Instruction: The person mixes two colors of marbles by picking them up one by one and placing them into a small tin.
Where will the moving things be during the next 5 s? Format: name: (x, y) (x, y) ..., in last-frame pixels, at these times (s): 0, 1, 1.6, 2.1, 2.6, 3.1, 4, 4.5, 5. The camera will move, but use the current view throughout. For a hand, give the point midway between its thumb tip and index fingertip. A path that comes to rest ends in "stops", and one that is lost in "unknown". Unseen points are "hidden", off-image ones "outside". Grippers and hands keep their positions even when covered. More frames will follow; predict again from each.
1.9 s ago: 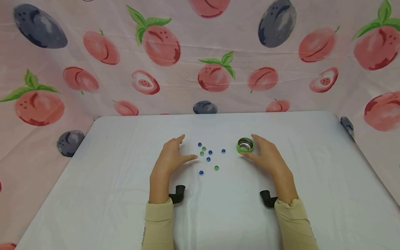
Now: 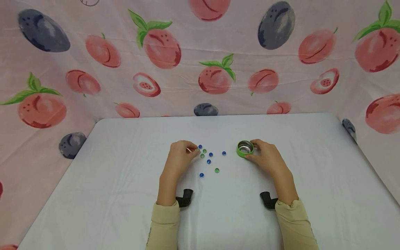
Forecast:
green glass marble: (198, 151) (215, 143) (222, 143) (232, 144) (237, 145) (238, 147) hidden hidden hidden
left hand: (192, 151) (209, 144) (216, 144) (226, 143) (230, 146) (232, 147) (227, 144) (211, 139) (198, 138)

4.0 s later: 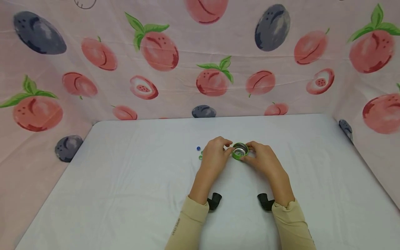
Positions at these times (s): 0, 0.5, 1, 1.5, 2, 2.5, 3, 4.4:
blue glass marble: (199, 149) (199, 149) (199, 149) (199, 149) (198, 148) (198, 148) (201, 145) (221, 144)
left hand: (225, 146) (209, 140) (196, 140) (192, 144) (192, 147) (192, 148) (195, 144) (216, 144)

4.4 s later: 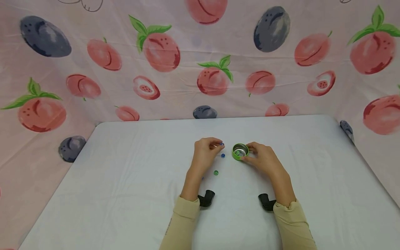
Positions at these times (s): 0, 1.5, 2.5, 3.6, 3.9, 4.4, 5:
blue glass marble: (222, 144) (231, 145) (234, 148) hidden hidden hidden hidden
left hand: (216, 144) (226, 145) (229, 148) (214, 142) (203, 142) (194, 149) (195, 156)

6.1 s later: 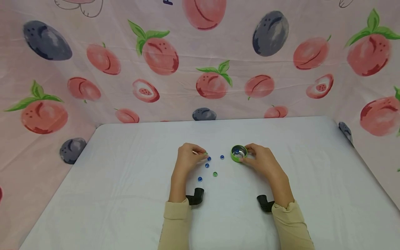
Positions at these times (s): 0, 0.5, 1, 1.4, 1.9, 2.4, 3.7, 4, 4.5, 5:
green glass marble: (206, 154) (216, 154) (224, 153) (229, 152) (232, 151) (233, 151) hidden hidden hidden hidden
left hand: (200, 154) (209, 154) (218, 153) (223, 151) (226, 151) (226, 151) (215, 144) (209, 143) (202, 144) (198, 150)

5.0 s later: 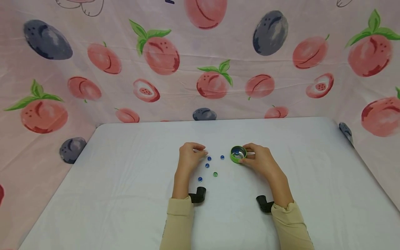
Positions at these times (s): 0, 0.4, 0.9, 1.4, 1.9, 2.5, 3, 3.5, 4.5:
green glass marble: (203, 155) (203, 155) (204, 154) (206, 151) (213, 148) (222, 148) (230, 147) (233, 149) hidden
left hand: (199, 150) (198, 153) (198, 155) (200, 151) (207, 149) (217, 148) (224, 148) (227, 149) (226, 151)

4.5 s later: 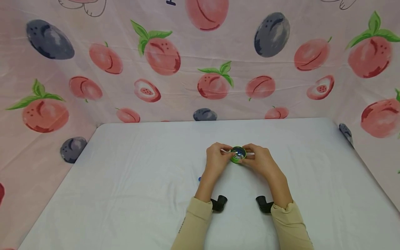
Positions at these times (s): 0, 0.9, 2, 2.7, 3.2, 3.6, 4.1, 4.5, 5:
blue glass marble: (200, 179) (200, 179) (201, 178) (202, 174) (207, 163) (213, 155) (222, 150) (225, 148) (230, 149)
left hand: (226, 151) (208, 152) (195, 178) (195, 176) (200, 165) (207, 155) (216, 150) (219, 148) (223, 150)

